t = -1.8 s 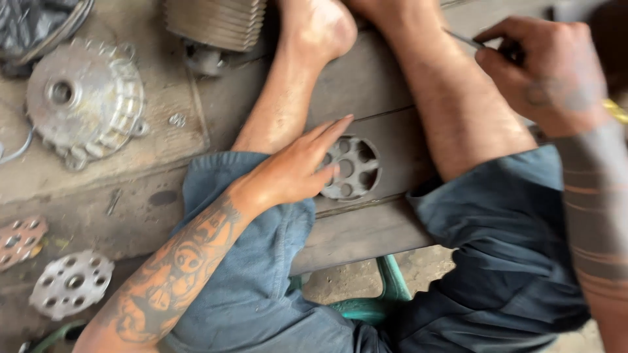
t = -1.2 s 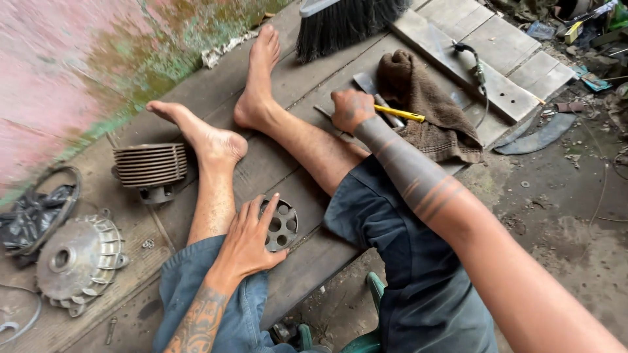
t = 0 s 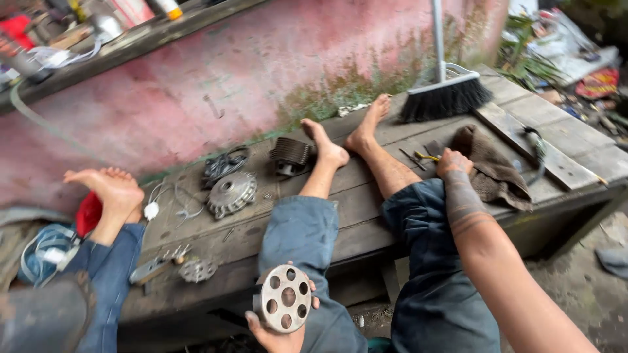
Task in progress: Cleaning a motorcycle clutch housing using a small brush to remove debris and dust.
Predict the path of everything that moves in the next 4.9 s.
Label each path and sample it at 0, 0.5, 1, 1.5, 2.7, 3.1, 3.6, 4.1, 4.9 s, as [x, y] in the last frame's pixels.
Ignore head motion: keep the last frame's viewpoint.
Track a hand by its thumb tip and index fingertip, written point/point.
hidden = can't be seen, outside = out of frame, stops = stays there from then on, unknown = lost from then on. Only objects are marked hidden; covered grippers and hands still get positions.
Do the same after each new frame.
round metal clutch housing with holes: [285, 298] [331, 331] outside [372, 348] outside outside outside outside outside
small yellow-handled brush: [432, 158] [343, 232] outside outside outside outside outside outside outside
left hand: [303, 119]/[306, 128] [301, 330]/[330, 302] [342, 340]/[371, 332] [347, 338]/[373, 325] [321, 347]/[362, 334] outside/[366, 331] outside/[380, 351] outside/[385, 352] outside/[386, 352]
right hand: [442, 159]/[447, 157] [401, 193]/[409, 202] outside/[391, 336] [401, 345]/[410, 338] outside/[394, 352] outside outside/[399, 351] outside/[407, 347] outside/[405, 350]

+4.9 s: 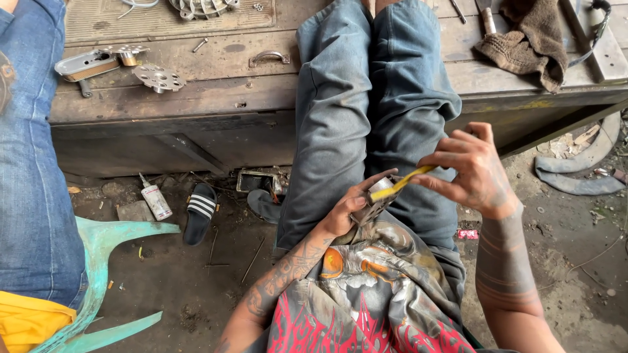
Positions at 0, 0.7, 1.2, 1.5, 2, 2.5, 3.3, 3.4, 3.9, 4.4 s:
round metal clutch housing with holes: [376, 201] [380, 201] [382, 204] [379, 202] [380, 199] [381, 204] [353, 205] [353, 205] [354, 193] [363, 180]
small yellow-handled brush: [403, 181] [409, 171] [405, 175] [410, 186] [417, 178] [430, 178] [402, 187] [402, 175] [397, 168] [407, 170]
left hand: [366, 199]/[395, 170] [366, 211]/[396, 177] [375, 207]/[403, 188] [368, 211]/[401, 177] [361, 207]/[394, 171] [369, 203]/[394, 168] [322, 173]/[363, 170] [320, 172]/[360, 172] [325, 163]/[351, 164] [336, 165]/[355, 164]
right hand: [414, 178]/[423, 166] [414, 171]/[426, 164] [408, 175]/[424, 167] [419, 182]/[430, 170] [424, 181]/[434, 168] [438, 181]/[443, 169] [407, 187]/[412, 173] [406, 184]/[412, 171] [402, 173]/[412, 165] [411, 174]/[426, 165]

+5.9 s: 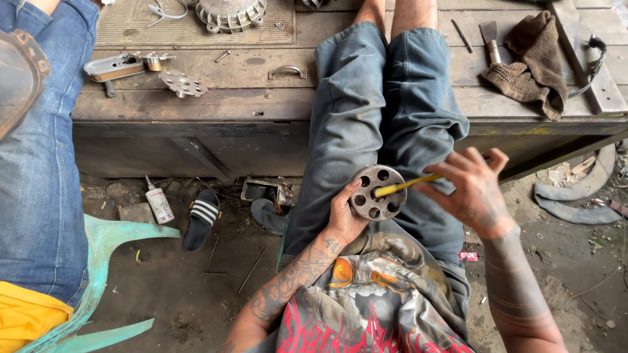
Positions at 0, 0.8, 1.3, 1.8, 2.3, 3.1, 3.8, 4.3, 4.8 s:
small yellow-handled brush: [410, 183] [392, 186] [396, 175] [395, 178] [401, 178] [410, 188] [407, 184] [410, 185] [414, 186]
right hand: [415, 185]/[428, 174] [397, 187]/[413, 179] [401, 179]/[413, 172] [398, 181]/[412, 174] [404, 182]/[416, 175] [412, 191]/[424, 183] [409, 188]/[423, 179] [415, 193]/[421, 181] [420, 191]/[429, 181]

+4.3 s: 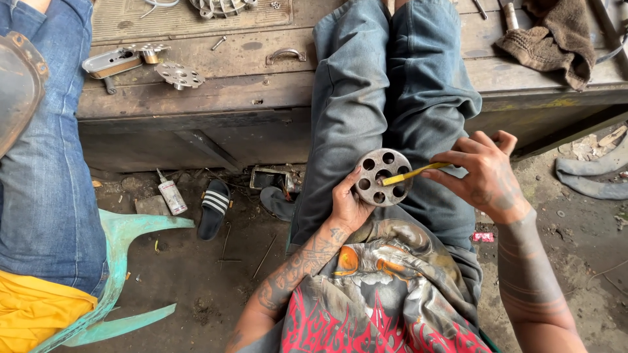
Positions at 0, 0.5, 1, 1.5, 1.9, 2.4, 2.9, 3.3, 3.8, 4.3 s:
round metal clutch housing with holes: [383, 177] [382, 177] [384, 180] [389, 168] [391, 167] [389, 166] [380, 173] [380, 174] [379, 171] [380, 168]
small yellow-handled brush: [417, 172] [421, 171] [422, 173] [431, 165] [428, 170] [429, 172] [434, 171] [429, 177] [442, 169] [449, 167]
left hand: [359, 168]/[376, 165] [358, 168]/[376, 163] [359, 168]/[377, 164] [364, 166]/[376, 158] [368, 169]/[377, 157] [368, 169]/[376, 158] [368, 177]/[374, 159] [368, 178]/[371, 159] [360, 184]/[374, 160] [359, 187]/[377, 161]
right hand: [422, 179]/[428, 167] [427, 177]/[437, 166] [428, 176]/[440, 167] [437, 171]/[450, 160] [436, 174]/[446, 164] [436, 174]/[449, 165] [439, 176]/[451, 168] [432, 184]/[444, 172] [446, 174]/[460, 165] [453, 173]/[466, 162]

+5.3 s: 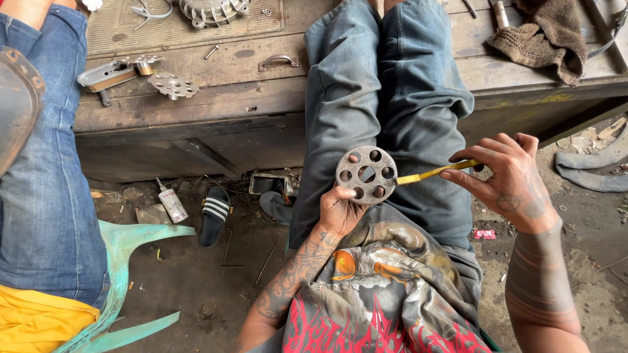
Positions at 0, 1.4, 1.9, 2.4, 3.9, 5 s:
round metal clutch housing with holes: [366, 176] [366, 181] [372, 188] [366, 185] [370, 264] [382, 236]
small yellow-handled brush: [438, 172] [442, 166] [444, 164] [447, 161] [514, 133] [413, 186]
left hand: [354, 193]/[356, 160] [349, 191]/[359, 165] [334, 188]/[372, 163] [323, 180]/[370, 152] [362, 310]/[363, 291] [358, 252]/[380, 255]
right hand: [443, 176]/[455, 163] [450, 172]/[463, 160] [451, 169]/[464, 159] [454, 166]/[467, 156] [512, 142]/[487, 148] [416, 220]/[388, 190]

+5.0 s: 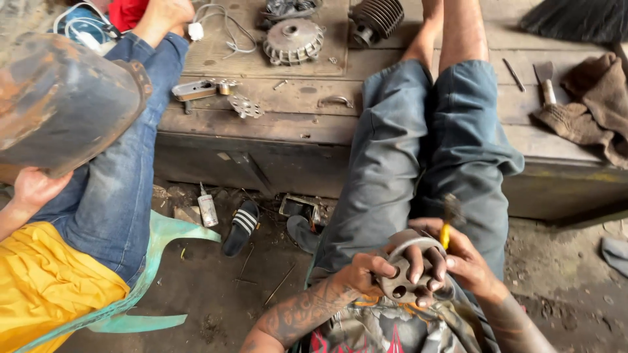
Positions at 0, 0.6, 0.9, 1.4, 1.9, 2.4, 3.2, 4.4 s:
round metal clutch housing with holes: [412, 267] [428, 255] [444, 246] [472, 197] [411, 169] [392, 169] [398, 173] [393, 170]
small yellow-handled brush: [446, 227] [480, 206] [486, 192] [519, 153] [463, 150] [453, 156] [422, 161] [413, 166]
left hand: [391, 272]/[411, 280] [393, 268]/[434, 243] [412, 258]/[443, 228] [454, 204]/[485, 184] [390, 157]/[406, 151] [364, 154]/[385, 137] [376, 156]/[392, 143] [366, 156]/[383, 139]
right hand: [446, 260]/[421, 228] [456, 243]/[438, 228] [470, 229]/[473, 222] [487, 193]/[480, 184] [438, 162]/[432, 149] [453, 166]/[446, 151] [428, 182]/[427, 159] [423, 183]/[419, 164]

